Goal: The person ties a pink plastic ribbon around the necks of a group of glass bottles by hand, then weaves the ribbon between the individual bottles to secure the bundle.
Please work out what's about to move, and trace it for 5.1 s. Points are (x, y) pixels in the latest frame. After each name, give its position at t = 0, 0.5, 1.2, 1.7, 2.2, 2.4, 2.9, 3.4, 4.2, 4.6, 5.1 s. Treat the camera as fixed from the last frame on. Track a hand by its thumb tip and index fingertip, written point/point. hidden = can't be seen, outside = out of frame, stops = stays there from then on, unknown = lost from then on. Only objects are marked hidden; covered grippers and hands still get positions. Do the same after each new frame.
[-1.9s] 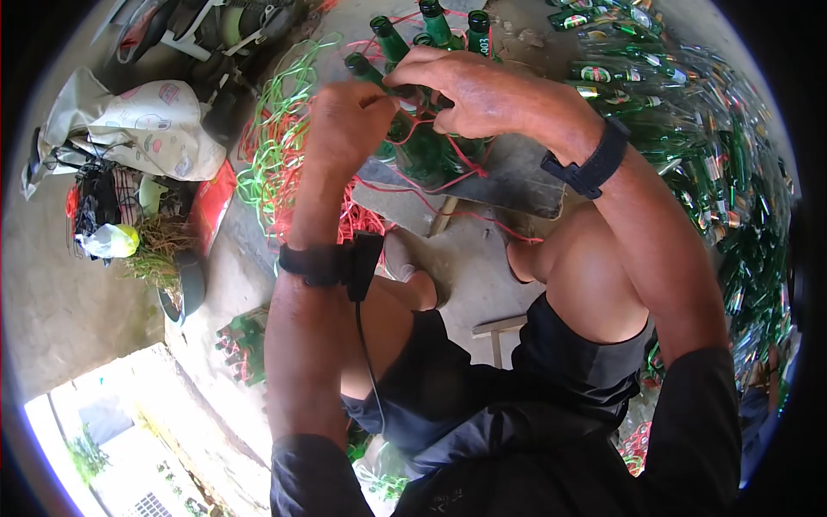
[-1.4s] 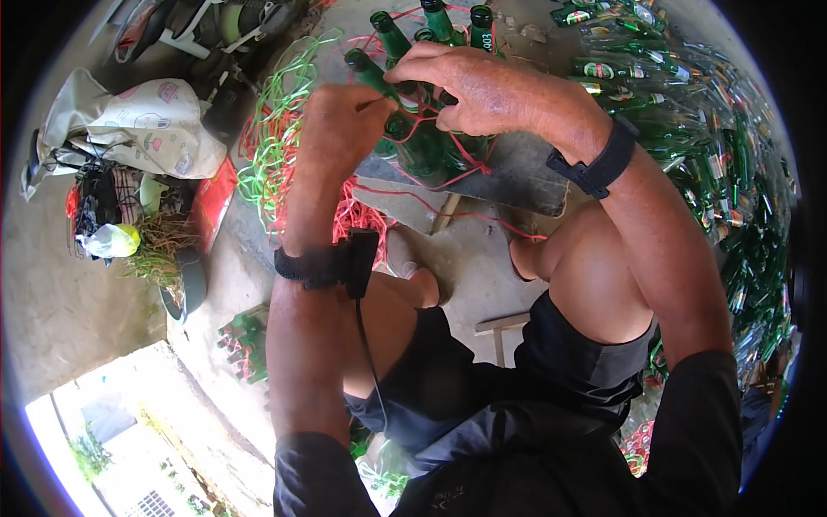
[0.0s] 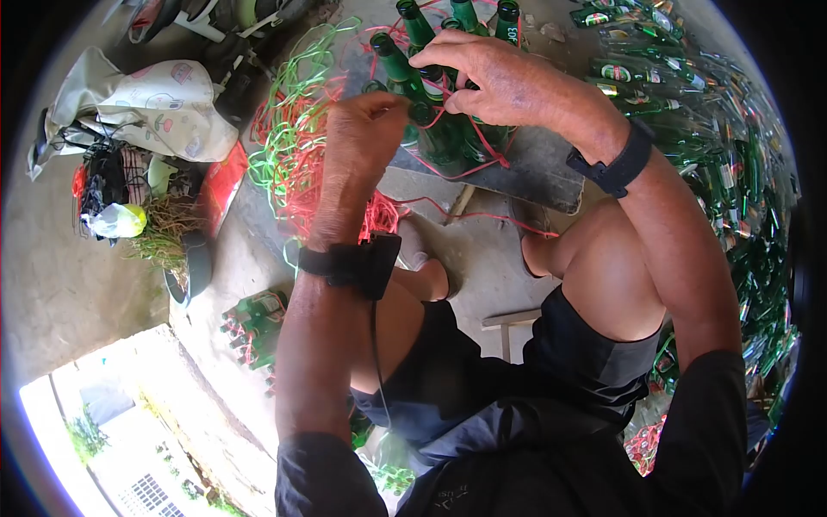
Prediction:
left hand: (407, 108)/(407, 103) (411, 111)/(406, 106) (407, 113)/(406, 112) (402, 118)/(397, 114) (403, 128)/(401, 129) (402, 129)/(401, 131) (401, 127)/(411, 127) (412, 119)/(412, 119) (409, 116)/(414, 124) (410, 110)/(414, 120) (415, 108)/(422, 119)
right hand: (452, 103)/(419, 66) (441, 107)/(422, 70) (441, 96)/(418, 61) (439, 94)/(414, 59) (438, 93)/(416, 57) (438, 93)/(413, 56) (448, 94)/(416, 63) (433, 84)/(414, 94) (443, 92)/(426, 108) (437, 84)/(428, 82) (421, 89)/(420, 83)

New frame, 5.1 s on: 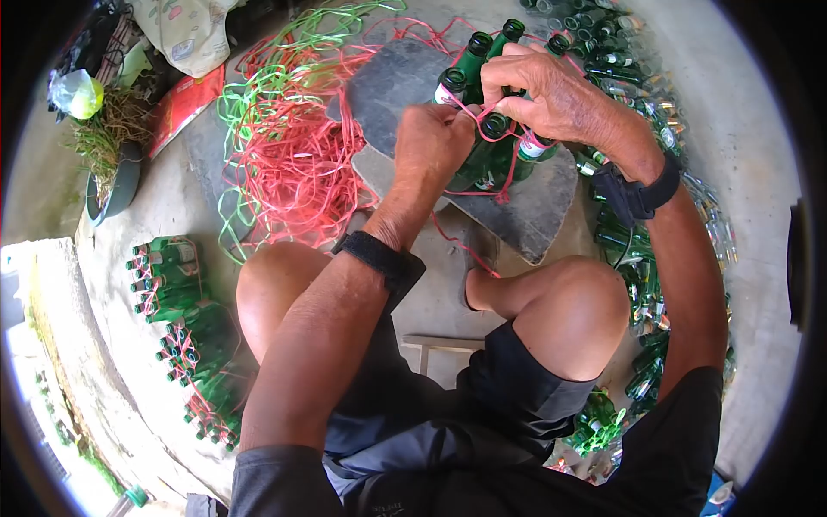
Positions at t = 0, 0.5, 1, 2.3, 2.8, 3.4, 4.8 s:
pink plastic ribbon: (482, 121) (490, 114) (494, 109) (493, 106) (491, 110) (485, 112) (474, 111)
left hand: (471, 115)/(464, 127) (468, 112)/(467, 121) (468, 116)/(469, 123) (468, 118)/(476, 121) (465, 118)/(473, 121) (451, 107)/(448, 116) (448, 100)/(436, 100)
right hand: (505, 104)/(511, 100) (520, 99)/(532, 94) (531, 84)/(534, 81) (513, 68)/(515, 75) (519, 77)/(506, 78) (527, 83)/(509, 72) (492, 139)/(511, 125)

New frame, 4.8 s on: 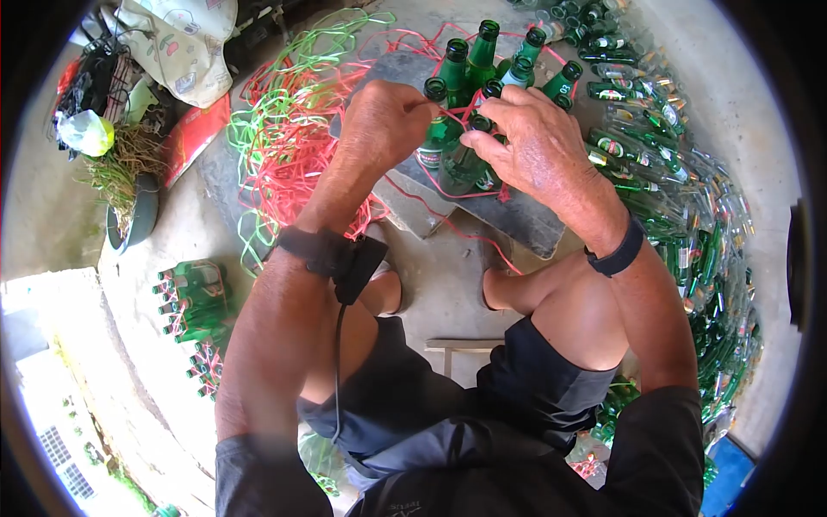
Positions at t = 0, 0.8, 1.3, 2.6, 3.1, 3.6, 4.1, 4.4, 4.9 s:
bundle of green glass bottles: (488, 116) (487, 115) (488, 113) (500, 102) stops
left hand: (433, 108)/(423, 110) (421, 103)/(418, 98) (420, 95)/(417, 95) (451, 74)/(448, 68) (439, 85)/(440, 78) (425, 70)/(423, 68) (433, 75)/(433, 85) (418, 82)/(418, 97) (418, 89)/(419, 95)
right hand: (478, 140)/(495, 124) (476, 139)/(493, 116) (479, 135)/(491, 123) (481, 138)/(485, 127) (481, 139)/(489, 129) (484, 141)/(493, 127) (515, 140)/(515, 121) stops

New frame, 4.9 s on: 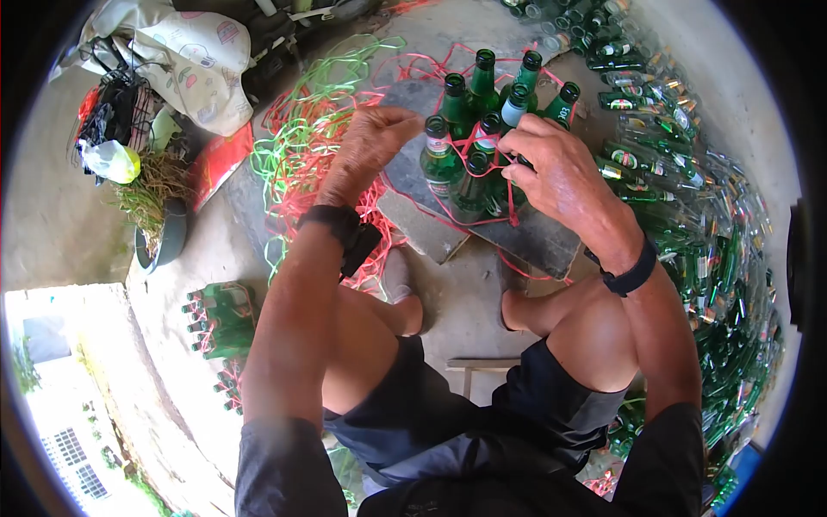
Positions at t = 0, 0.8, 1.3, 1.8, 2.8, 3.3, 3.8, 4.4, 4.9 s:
left hand: (421, 126)/(424, 130) (427, 126)/(422, 129) (433, 124)/(433, 124) (444, 118)/(439, 128) (441, 114)/(445, 121) (445, 104)/(448, 115) (450, 108)/(446, 119) (448, 110)/(446, 118) (427, 119)/(425, 132)
right hand: (513, 169)/(514, 152) (464, 121)/(446, 115) (460, 132)/(440, 123) (463, 131)/(451, 130) (460, 110)/(459, 107) (471, 118)/(493, 120) (500, 112)/(505, 120) (508, 117)/(503, 115) (508, 122)/(503, 117)

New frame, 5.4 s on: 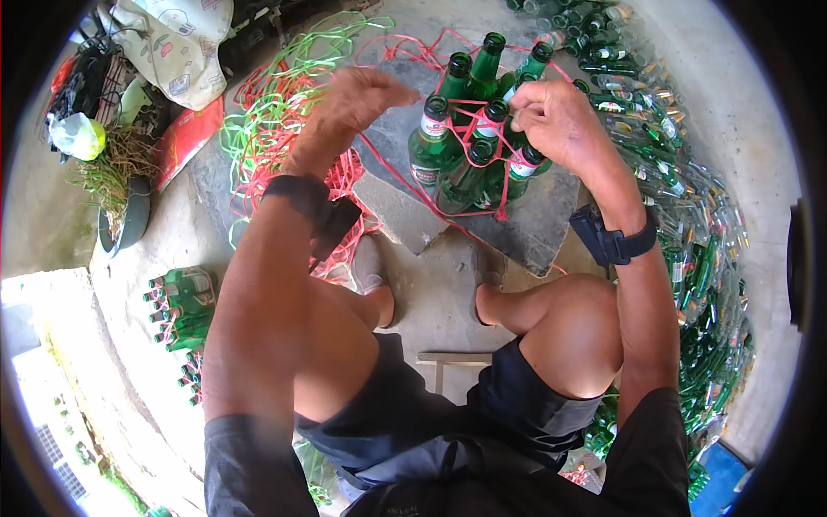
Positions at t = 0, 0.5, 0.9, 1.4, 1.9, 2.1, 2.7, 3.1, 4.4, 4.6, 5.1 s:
pink plastic ribbon: (470, 124) (460, 131) (461, 134) (462, 134) (473, 132) (475, 119) (474, 123) (474, 122) (527, 165) (527, 163) (565, 161)
bundle of green glass bottles: (482, 129) (482, 129) (482, 129) (482, 129) (482, 129) (482, 129) (494, 128) (493, 126) (508, 139) (508, 137) (515, 135)
left hand: (411, 97)/(408, 101) (414, 82)/(413, 87) (416, 78)/(414, 86) (423, 70)/(425, 74) (418, 95)/(415, 95) (424, 91)/(423, 90) (432, 88)/(430, 88) (430, 90)/(429, 90) (484, 160)/(481, 157) (484, 161)/(480, 159) (538, 188)/(536, 189)
right hand: (523, 122)/(516, 117) (466, 88)/(462, 85) (443, 79)/(452, 87) (441, 92)/(436, 85) (445, 61)/(447, 66) (501, 66)/(513, 71) (518, 171)/(542, 151) (516, 176)/(540, 166) (526, 211)/(551, 188) (528, 203)/(549, 177) (571, 193)/(581, 175)

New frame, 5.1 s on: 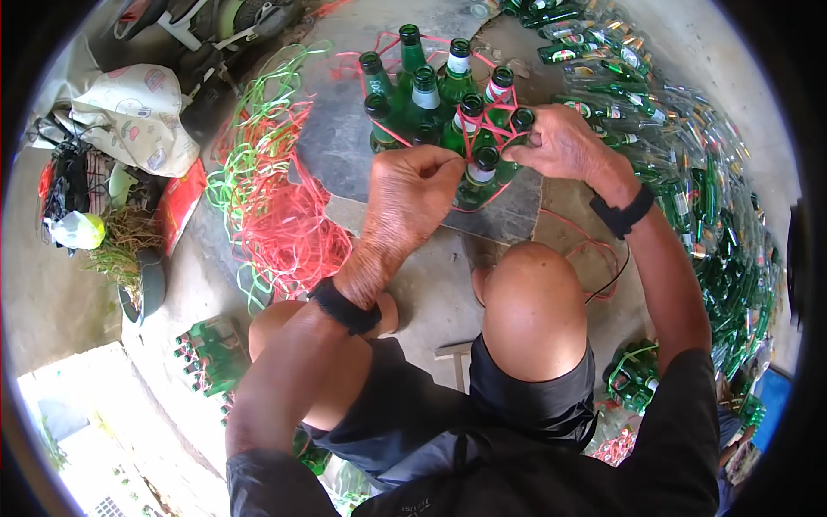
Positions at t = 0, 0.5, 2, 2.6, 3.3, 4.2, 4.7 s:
pink plastic ribbon: (481, 129) (486, 128) (497, 113) stops
left hand: (459, 166)/(461, 167) (464, 163)/(464, 165) (498, 151)/(502, 151) (510, 143)/(508, 144) (505, 141)/(504, 149) (496, 147)/(495, 148) (490, 156)/(486, 160)
right hand: (514, 157)/(520, 135) (501, 153)/(522, 127) (508, 124)/(512, 101) (517, 119)/(516, 101) (533, 135)/(532, 111) (529, 146)/(524, 136) (515, 142)/(517, 139)

